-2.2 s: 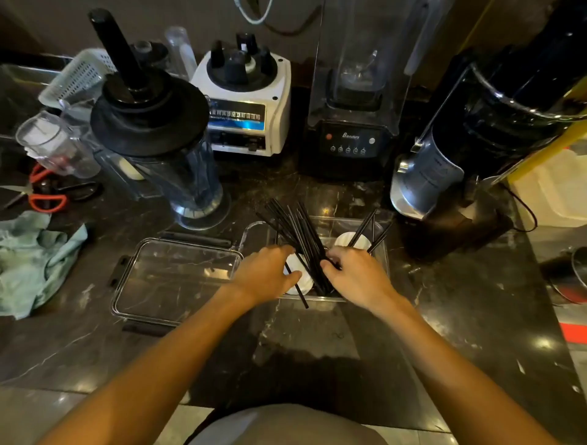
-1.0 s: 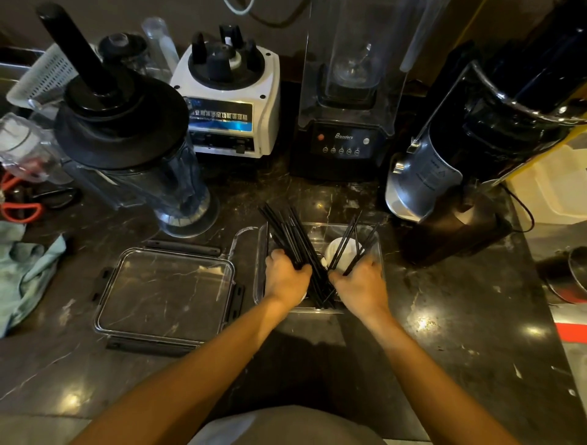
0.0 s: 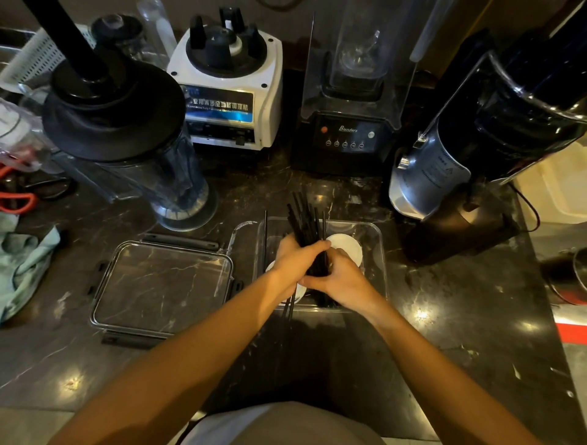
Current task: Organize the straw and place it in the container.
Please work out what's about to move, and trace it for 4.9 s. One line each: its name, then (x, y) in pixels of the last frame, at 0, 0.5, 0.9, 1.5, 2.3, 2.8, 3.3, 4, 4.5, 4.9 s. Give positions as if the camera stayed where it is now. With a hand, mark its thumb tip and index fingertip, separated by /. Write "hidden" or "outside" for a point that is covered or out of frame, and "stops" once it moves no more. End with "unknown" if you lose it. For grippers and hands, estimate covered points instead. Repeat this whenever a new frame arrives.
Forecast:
bundle of black straws: (310, 244) (298, 231) (275, 231) (259, 246) (246, 261) (252, 264) (252, 265) (227, 274) (220, 278) (227, 280)
few loose black straws: hidden hidden hidden hidden hidden hidden hidden (268, 250) (301, 263) (277, 270)
left hand: (326, 243)/(318, 234) (311, 217)/(311, 217) (282, 204)/(281, 206) (265, 217)/(264, 216) (251, 238)/(254, 228) (258, 244)/(263, 236) (256, 242)/(263, 233) (234, 247)/(240, 237) (226, 250)/(236, 236) (229, 252)/(241, 242)
right hand: (297, 281)/(307, 255) (296, 271)/(304, 273) (313, 245)/(299, 260) (308, 248)/(302, 244) (282, 279)/(282, 289) (284, 257)/(288, 268) (266, 272)/(274, 279) (258, 256)/(286, 257) (284, 240)/(281, 247) (263, 250)/(263, 250)

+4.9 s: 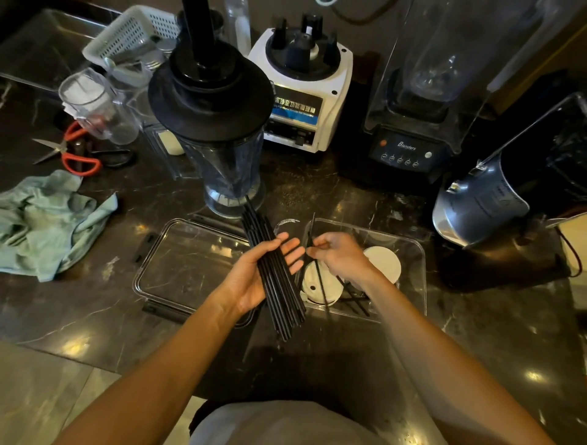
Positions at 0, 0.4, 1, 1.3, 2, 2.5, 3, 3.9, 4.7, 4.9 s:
bundle of black straws: (273, 272) (274, 275) (274, 276) (273, 277) (308, 256) (322, 269) (329, 274) (298, 253) (291, 254) (283, 253)
few loose black straws: (318, 271) (340, 270) (334, 274) (323, 277) (361, 238) (346, 244) (361, 242) (397, 252) (351, 284) (349, 284)
left hand: (280, 245)/(290, 237) (285, 249)/(292, 241) (287, 253)/(291, 244) (284, 254)/(290, 245) (326, 236)/(334, 232) (339, 242)/(349, 246) (355, 256)/(358, 252) (315, 231)/(318, 226) (305, 230)/(308, 225) (296, 230)/(299, 224)
right hand: (307, 249)/(307, 249) (319, 244)/(318, 252) (313, 241)/(311, 247) (307, 242)/(307, 251) (357, 198)/(355, 216) (345, 215)/(343, 230) (361, 217)/(361, 230) (374, 239)/(371, 248) (350, 292)/(344, 278) (345, 290)/(343, 280)

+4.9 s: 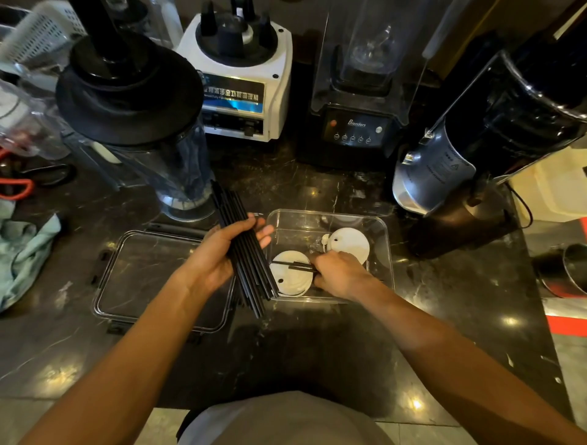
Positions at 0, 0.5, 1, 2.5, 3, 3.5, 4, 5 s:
bundle of black straws: (244, 250) (246, 246) (257, 257) (184, 301) (179, 317) (183, 320) (173, 289) (159, 264)
few loose black straws: (319, 269) (341, 233) (354, 224) (180, 291) hidden hidden hidden hidden
left hand: (254, 224)/(257, 218) (259, 223)/(261, 217) (269, 233)/(273, 228) (179, 284)/(193, 275) (174, 299)/(188, 287) (175, 290)/(190, 278) (157, 256)/(164, 252) (139, 244)/(138, 241)
right hand: (316, 276)/(314, 266) (325, 239)/(329, 238) (347, 207)/(343, 211) (145, 260)/(152, 279) (130, 220)/(127, 247) (149, 209)/(139, 254) (173, 202)/(158, 228) (183, 236)/(175, 245)

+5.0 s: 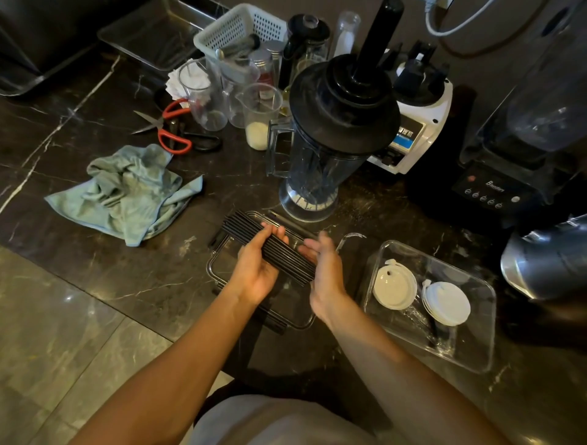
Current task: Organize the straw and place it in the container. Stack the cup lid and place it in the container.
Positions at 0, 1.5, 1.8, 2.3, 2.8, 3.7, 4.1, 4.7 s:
bundle of black straws: (272, 250) (299, 250) (298, 252) (301, 257) (284, 249) stops
stack of white cup lids: (395, 286) (395, 286) (395, 286) (395, 286) (395, 286) (397, 289) (393, 299) (417, 290)
stack of white cup lids: (447, 303) (447, 303) (447, 303) (447, 303) (447, 303) (450, 301) (462, 292) (476, 288)
left hand: (275, 228)/(275, 225) (283, 257)/(299, 235) (281, 262)/(298, 236) (282, 268)/(302, 234) (380, 271)/(385, 255) (388, 294)/(418, 267) (401, 292)/(402, 272) (422, 273)/(416, 271)
right hand: (315, 235)/(299, 239) (308, 274)/(320, 251) (306, 278)/(320, 252) (306, 282)/(322, 249) (424, 276)/(432, 267) (436, 312)/(453, 294) (469, 303)/(480, 288) (489, 293)/(490, 288)

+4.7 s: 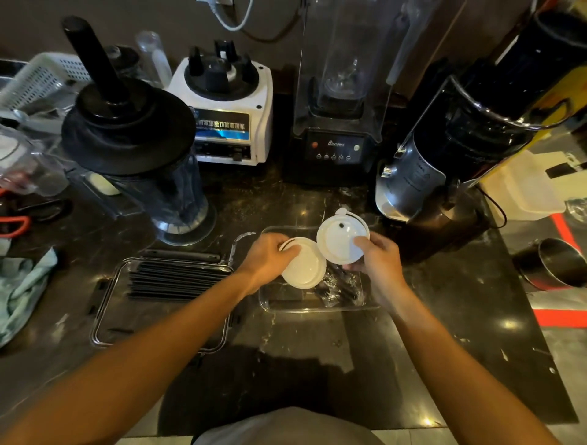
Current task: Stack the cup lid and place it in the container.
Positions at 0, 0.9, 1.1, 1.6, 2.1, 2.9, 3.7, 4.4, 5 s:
stack of white cup lids: (303, 262) (296, 250) (300, 251) (311, 256) (310, 263) (306, 263) (284, 252) (234, 235) (133, 376)
stack of white cup lids: (343, 239) (341, 229) (333, 235) (315, 252) (313, 257) (307, 259) (295, 246) (235, 227) (130, 368)
left hand: (298, 246)/(297, 246) (294, 226)/(300, 233) (300, 222)/(310, 231) (297, 222)/(317, 235) (311, 257)/(315, 252) (302, 252)/(309, 240) (279, 229)/(305, 229) (221, 225)/(240, 214) (118, 353)/(130, 361)
right hand: (353, 238)/(352, 234) (350, 224)/(343, 228) (341, 223)/(335, 223) (325, 238)/(324, 238) (322, 243)/(320, 248) (314, 253)/(314, 253) (295, 265)/(308, 226) (247, 227)/(253, 203) (149, 360)/(155, 362)

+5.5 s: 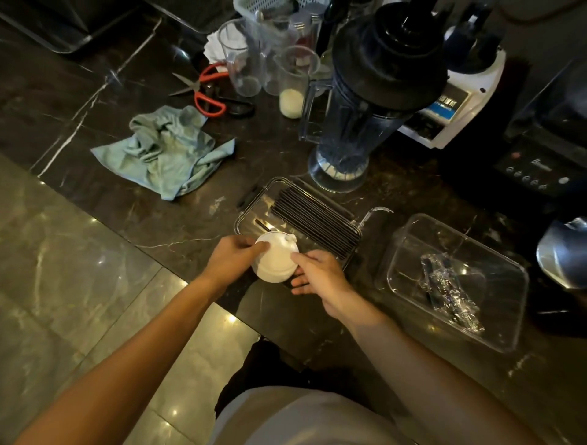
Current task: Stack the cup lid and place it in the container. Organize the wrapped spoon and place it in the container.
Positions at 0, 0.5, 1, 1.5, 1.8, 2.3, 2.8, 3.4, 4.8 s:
stack of white cup lids: (275, 261) (282, 251) (265, 248) (268, 243) stops
stack of white cup lids: (276, 254) (282, 245) (265, 241) stops
plastic-wrapped black spoon: (451, 292) (451, 292) (451, 292) (451, 292) (453, 289) (455, 285) (448, 286) (484, 274) (501, 258)
plastic-wrapped black spoon: (440, 289) (440, 289) (440, 289) (440, 289) (442, 283) (445, 275) (432, 284) (457, 283) (448, 266)
left hand: (266, 243)/(267, 247) (271, 237)/(272, 235) (256, 232)/(254, 229) (310, 207)/(309, 203) (413, 236)/(409, 225) (441, 280)/(452, 273) (427, 285)/(433, 281) (456, 285)/(461, 281) (452, 275)/(453, 270)
right hand: (293, 254)/(294, 258) (298, 249)/(300, 250) (283, 246)/(282, 253) (353, 242)/(347, 244) (435, 246)/(431, 247) (443, 291)/(446, 298) (452, 300)/(448, 293) (480, 273)/(484, 263) (504, 270)/(507, 269)

